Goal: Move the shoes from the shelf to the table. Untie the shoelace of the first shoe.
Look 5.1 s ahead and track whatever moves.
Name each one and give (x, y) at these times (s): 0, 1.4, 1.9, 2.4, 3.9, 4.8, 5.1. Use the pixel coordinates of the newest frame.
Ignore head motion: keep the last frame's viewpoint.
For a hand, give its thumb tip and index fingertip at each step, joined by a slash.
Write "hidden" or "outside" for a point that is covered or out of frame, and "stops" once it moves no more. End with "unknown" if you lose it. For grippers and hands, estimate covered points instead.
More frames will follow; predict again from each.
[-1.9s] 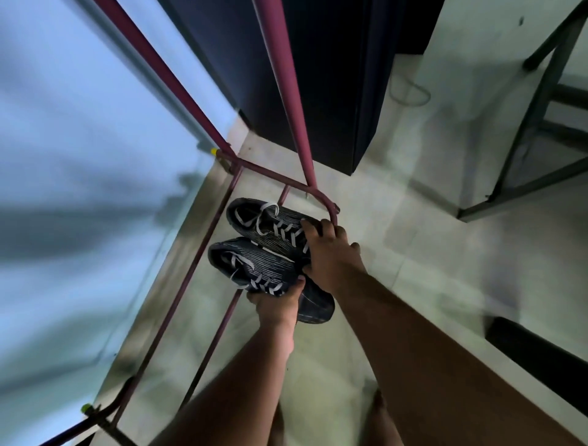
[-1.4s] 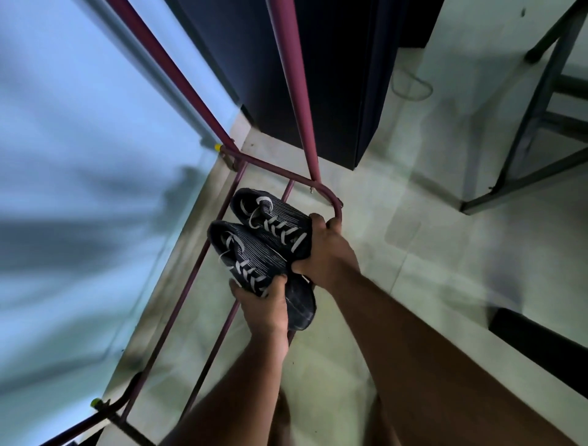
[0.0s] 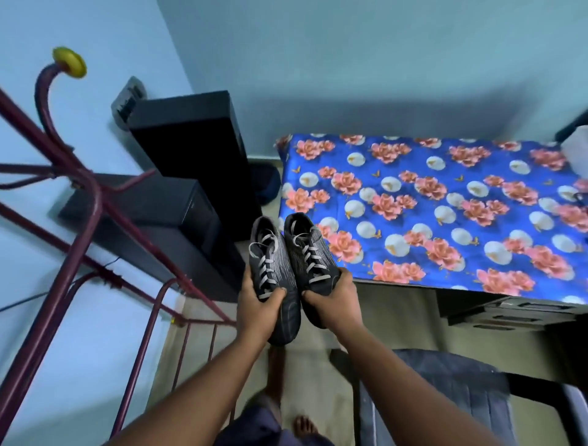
black soccer shoe: (274, 279) (419, 168) (422, 175) (423, 178) (394, 163) stops
black soccer shoe: (311, 264) (442, 172) (446, 173) (451, 182) (458, 187) (471, 220) (472, 214)
white shoelace: (311, 256) (449, 159) (454, 165) (459, 176) (466, 180) (480, 209) (481, 201)
left hand: (285, 290)/(255, 264) (428, 177)/(400, 164) (428, 185)/(409, 161) (429, 198)/(410, 172) (457, 192)/(445, 171) (475, 217)/(451, 195) (481, 207)/(459, 189)
right hand: (303, 294)/(330, 276) (440, 181)/(457, 180) (440, 196)/(453, 172) (435, 207)/(447, 177) (462, 193)/(465, 179) (477, 220)/(479, 209) (480, 206)/(479, 198)

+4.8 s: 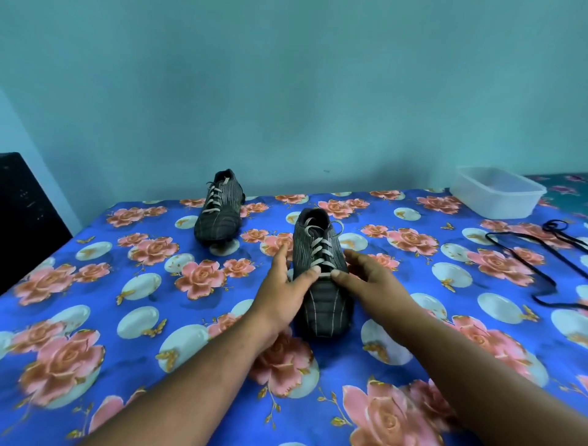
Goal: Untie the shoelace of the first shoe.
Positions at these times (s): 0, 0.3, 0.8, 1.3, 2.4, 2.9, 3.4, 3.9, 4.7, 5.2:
white shoelace: (322, 248) (323, 237) (323, 239) (321, 235) (324, 245) (322, 246) (322, 245) (324, 243) stops
left hand: (323, 267)/(293, 240) (329, 248)/(305, 230) (317, 222)/(305, 214) (269, 208)/(276, 209) (318, 239)/(317, 221) (318, 240)/(316, 221) (319, 239)/(316, 221) (319, 241)/(317, 222) (326, 242)/(318, 225) (326, 241)/(318, 224)
right hand: (332, 274)/(334, 254) (331, 248)/(332, 237) (336, 215)/(337, 220) (369, 203)/(367, 206) (331, 233)/(336, 234) (325, 240)/(329, 244) (323, 239)/(330, 246) (336, 229)/(335, 236) (328, 234)/(337, 241) (335, 224)/(343, 239)

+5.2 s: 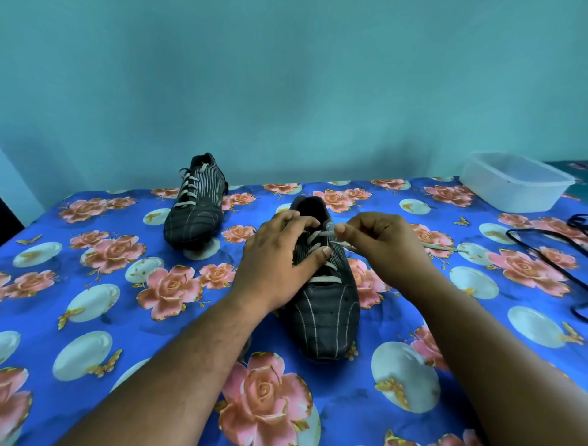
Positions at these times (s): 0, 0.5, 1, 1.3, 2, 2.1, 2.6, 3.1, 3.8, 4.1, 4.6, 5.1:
white shoelace: (324, 246) (323, 248) (332, 243) (323, 248) (322, 253) (322, 253) (318, 254) (316, 253) (313, 250) (317, 252) (314, 249) (308, 250)
left hand: (326, 246)/(315, 223) (328, 246)/(316, 222) (328, 246)/(316, 223) (329, 246)/(316, 222) (314, 240)/(312, 237) (315, 239)/(311, 239) (299, 234)/(292, 248) (287, 234)/(281, 249) (276, 228)/(268, 243) (309, 234)/(302, 237) (296, 224)/(291, 221) (269, 239)/(260, 253)
right hand: (338, 224)/(347, 243) (329, 236)/(336, 233) (387, 201)/(391, 198) (332, 229)/(334, 234) (360, 225)/(354, 215) (347, 230)/(335, 219) (339, 236)/(323, 220) (336, 238)/(323, 220) (336, 239)/(323, 220) (324, 252)/(322, 221) stops

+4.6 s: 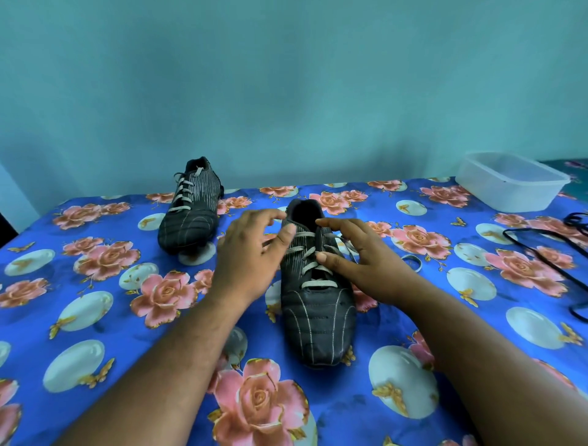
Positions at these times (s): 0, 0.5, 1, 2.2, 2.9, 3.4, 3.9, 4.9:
black soccer shoe: (316, 283) (316, 283) (316, 283) (316, 266) stops
white shoelace: (309, 253) (304, 253) (309, 255) (313, 252) (316, 248) (316, 246) (316, 245) (323, 240)
left hand: (291, 227)/(285, 224) (264, 243)/(255, 257) (288, 238)/(281, 250) (292, 234)/(292, 238) (310, 252)/(292, 215) (313, 253)/(291, 210) (311, 251)/(299, 216) (310, 251)/(298, 215)
right hand: (319, 256)/(318, 223) (318, 257)/(317, 223) (319, 258)/(318, 224) (325, 243)/(331, 224) (322, 242)/(322, 247) (322, 237)/(326, 244) (323, 234)/(324, 240) (364, 208)/(360, 218)

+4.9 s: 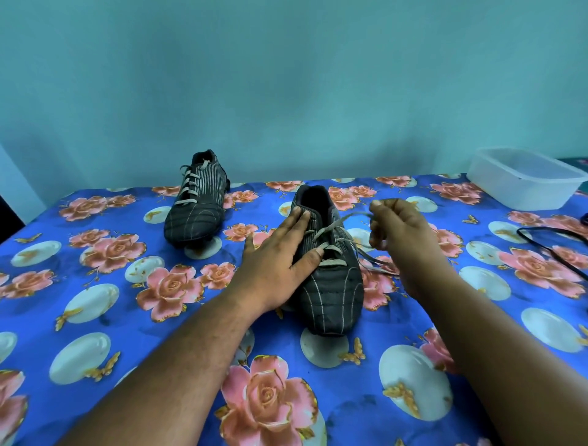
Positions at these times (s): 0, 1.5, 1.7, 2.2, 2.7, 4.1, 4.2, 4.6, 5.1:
white shoelace: (333, 235) (331, 239) (326, 243) (333, 235) (327, 241) (319, 245) stops
left hand: (319, 247)/(306, 210) (319, 248)/(307, 210) (319, 248)/(307, 209) (319, 247)/(307, 210) (319, 247)/(307, 210) (294, 230)/(292, 242) (295, 229)/(290, 244) (303, 231)/(295, 242) (311, 225)/(305, 233)
right hand: (375, 203)/(371, 214) (375, 215)/(379, 212) (334, 232)/(336, 228) (379, 192)/(374, 205) (331, 233)/(338, 233) (332, 240)/(331, 214) (333, 240)/(331, 216) stops

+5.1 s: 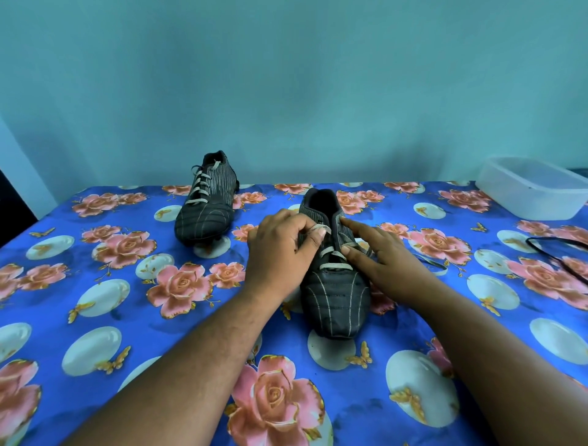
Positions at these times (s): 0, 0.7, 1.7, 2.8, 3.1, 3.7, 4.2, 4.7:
left hand: (321, 228)/(314, 236) (320, 237)/(317, 237) (312, 223)/(304, 234) (310, 235)/(303, 244) (287, 234)/(274, 248) (294, 227)/(291, 243) (317, 233)/(315, 238) (312, 218)/(307, 225)

